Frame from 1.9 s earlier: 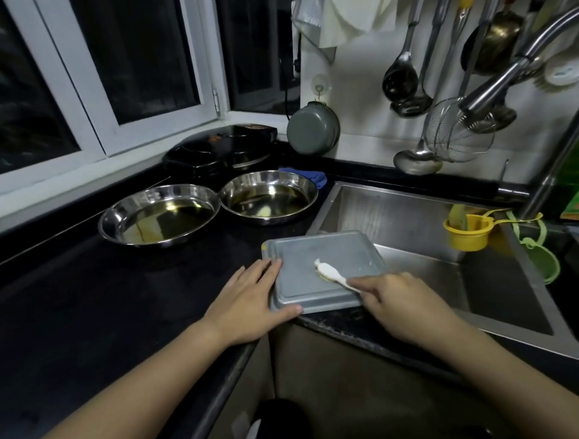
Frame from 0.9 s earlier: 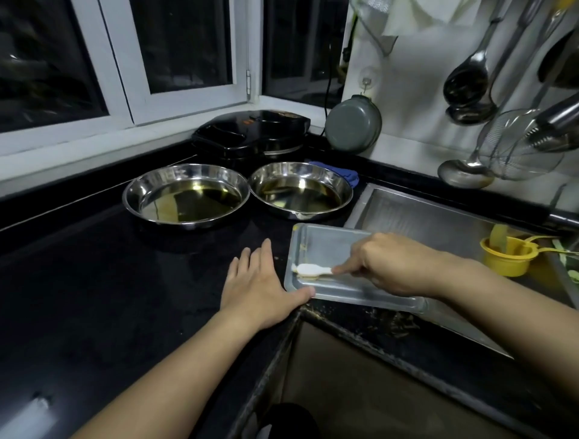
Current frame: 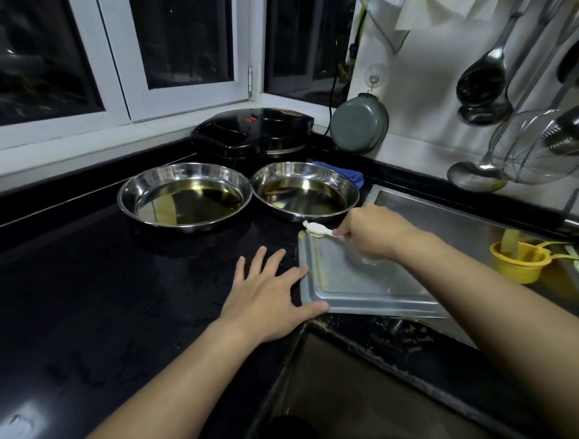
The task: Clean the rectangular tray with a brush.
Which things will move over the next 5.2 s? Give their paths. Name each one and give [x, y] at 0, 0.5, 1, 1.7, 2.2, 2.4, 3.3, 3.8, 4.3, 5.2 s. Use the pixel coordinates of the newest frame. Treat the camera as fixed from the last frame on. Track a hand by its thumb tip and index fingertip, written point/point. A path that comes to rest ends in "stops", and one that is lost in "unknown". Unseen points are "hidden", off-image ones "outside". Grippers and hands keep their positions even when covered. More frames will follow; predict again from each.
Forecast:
gray rectangular tray: [362, 273] [362, 287] [352, 289] [371, 271] [372, 274] [372, 272] [353, 261] [337, 264] stops
small white brush: [326, 231] [300, 249] [307, 263] [334, 308] [375, 318] [349, 314] [363, 298] [438, 288] [413, 287] [374, 306]
left hand: [327, 302]/[307, 261] [332, 304]/[312, 268] [332, 305]/[293, 273] [300, 301]/[323, 276] [297, 287]/[324, 275] [289, 283]/[320, 275] [316, 262]/[325, 251] [303, 265]/[303, 257] [326, 261]/[321, 238] [321, 263]/[314, 245]
right hand: [347, 234]/[338, 242] [312, 266]/[315, 265] [337, 264]/[336, 276] [359, 319]/[341, 313] [415, 316]/[372, 300] [381, 309]/[350, 295] [392, 296]/[382, 292] [466, 308]/[441, 285] [429, 310]/[416, 302] [347, 327]/[355, 323]

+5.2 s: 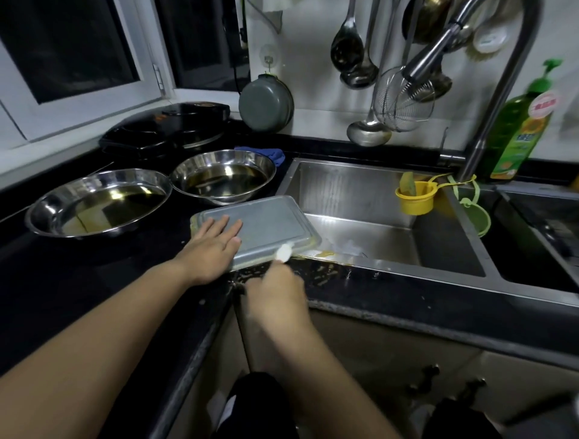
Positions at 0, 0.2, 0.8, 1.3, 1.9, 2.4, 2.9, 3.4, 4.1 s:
small white brush: [282, 256] [320, 235] [303, 212] [303, 209] [306, 216] [312, 219] [270, 247] [300, 247] [248, 251]
left hand: [240, 234]/[236, 221] [238, 237]/[238, 221] [243, 239]/[241, 233] [244, 237]/[243, 217] [243, 238]/[243, 218] [237, 232]/[226, 213] [214, 265]/[188, 229] [215, 262]/[192, 230] [221, 268]/[181, 218]
right hand: [260, 278]/[272, 275] [304, 254]/[310, 251] [309, 229]/[304, 226] [311, 225]/[307, 232] [313, 231]/[308, 233] [341, 230]/[317, 217] [289, 256]/[273, 250] [326, 248]/[306, 244] [260, 247]/[258, 243]

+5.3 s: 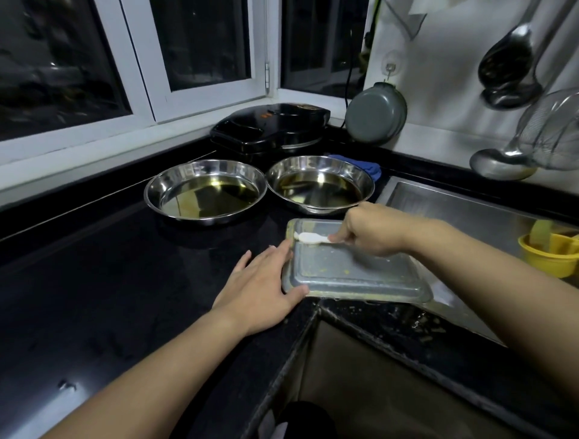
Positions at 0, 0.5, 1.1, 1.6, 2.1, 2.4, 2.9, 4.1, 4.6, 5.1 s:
small white brush: [318, 239] [351, 220] [343, 223] [344, 234] [365, 227] [325, 260] [339, 274] [402, 255] [417, 275] [398, 225]
left hand: [307, 282]/[291, 228] [310, 282]/[299, 239] [311, 281]/[300, 240] [310, 281]/[300, 242] [310, 283]/[300, 244] [311, 282]/[300, 243] [311, 281]/[300, 242] [311, 282]/[311, 247] [316, 282]/[311, 249] [320, 278]/[312, 249]
right hand: [344, 236]/[329, 247] [367, 230]/[364, 229] [358, 238]/[358, 240] [361, 247]/[355, 249] [379, 235]/[380, 240] [345, 271]/[330, 265] [365, 280]/[342, 273] [441, 260]/[412, 260] [455, 274]/[425, 272] [437, 233]/[404, 242]

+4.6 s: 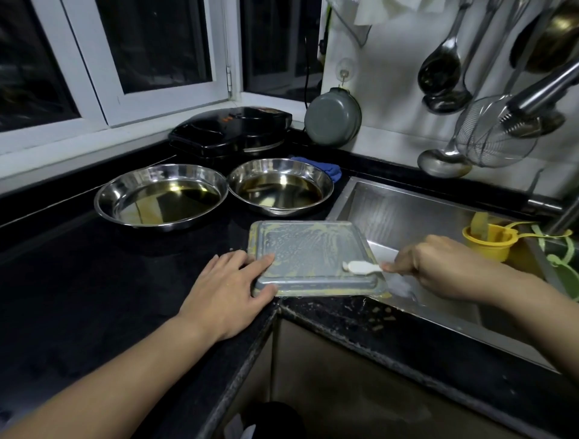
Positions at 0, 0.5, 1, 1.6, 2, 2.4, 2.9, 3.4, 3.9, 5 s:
small white brush: [371, 268] [354, 222] [357, 217] [374, 243] [369, 239] [389, 270] [362, 281] [315, 281] [361, 276] [295, 222]
left hand: [274, 281]/[270, 250] [278, 277]/[271, 249] [279, 278]/[272, 250] [281, 280]/[273, 250] [281, 279]/[273, 249] [284, 282]/[271, 247] [281, 280]/[257, 241] [282, 281]/[261, 242] [267, 276]/[263, 241] [266, 273]/[271, 239]
right hand: [403, 265]/[378, 265] [388, 228]/[360, 238] [367, 212]/[374, 226] [387, 239]/[403, 253] [386, 236]/[392, 247] [406, 272]/[396, 264] [376, 286]/[376, 286] [319, 281]/[336, 279] [362, 278]/[377, 276] [305, 221]/[313, 223]

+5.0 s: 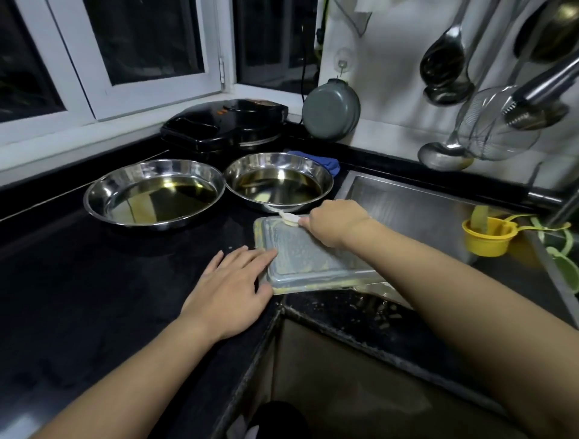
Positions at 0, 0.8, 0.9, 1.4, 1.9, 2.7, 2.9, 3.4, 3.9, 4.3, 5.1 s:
gray rectangular tray: [315, 254] [325, 255] [314, 258] [313, 262] [326, 273] [316, 270] [320, 271] stops
small white brush: [296, 219] [402, 240] [399, 242] [464, 248] [438, 261] [400, 319] [394, 305] [404, 319] [407, 291] [361, 246] [345, 217]
left hand: [268, 272]/[273, 237] [279, 269]/[278, 256] [283, 254]/[265, 254] [388, 274]/[356, 252] [333, 299]/[340, 284] [336, 284]/[333, 254] [338, 285]/[335, 255] [335, 283]/[334, 254] [339, 278]/[334, 253] [340, 266]/[339, 242] [343, 267]/[340, 241]
right hand: [306, 218]/[314, 219] [407, 245]/[418, 269] [404, 245]/[422, 273] [466, 261]/[476, 291] [461, 288]/[434, 272] [425, 348]/[391, 318] [411, 334]/[392, 315] [448, 323]/[401, 304] [438, 313]/[412, 287] [379, 260]/[367, 259] [357, 224]/[348, 220]

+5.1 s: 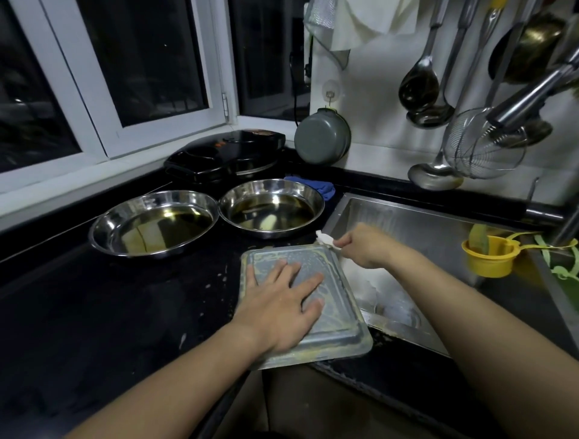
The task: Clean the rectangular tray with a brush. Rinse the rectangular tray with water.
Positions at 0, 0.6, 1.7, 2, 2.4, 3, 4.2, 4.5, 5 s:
gray rectangular tray: [299, 301] [304, 304] [298, 301] [296, 300] [294, 306] [293, 307] [176, 208] [348, 203] [422, 263]
small white brush: [330, 242] [258, 256] [341, 262] [372, 323] [325, 319] [380, 283] [304, 227] [259, 218] [259, 218]
left hand: [321, 293]/[321, 266] [309, 290]/[313, 273] [306, 287]/[312, 268] [300, 286]/[304, 272] [278, 359]/[282, 315] [268, 353]/[282, 324] [148, 239]/[148, 221] [308, 224]/[315, 206] [389, 239]/[402, 233]
right hand: [341, 248]/[334, 244] [264, 255]/[263, 256] [356, 279]/[345, 269] [403, 357]/[379, 339] [347, 377]/[328, 346] [408, 324]/[388, 301] [309, 218]/[310, 226] [483, 243]/[478, 245] [522, 209]/[532, 207]

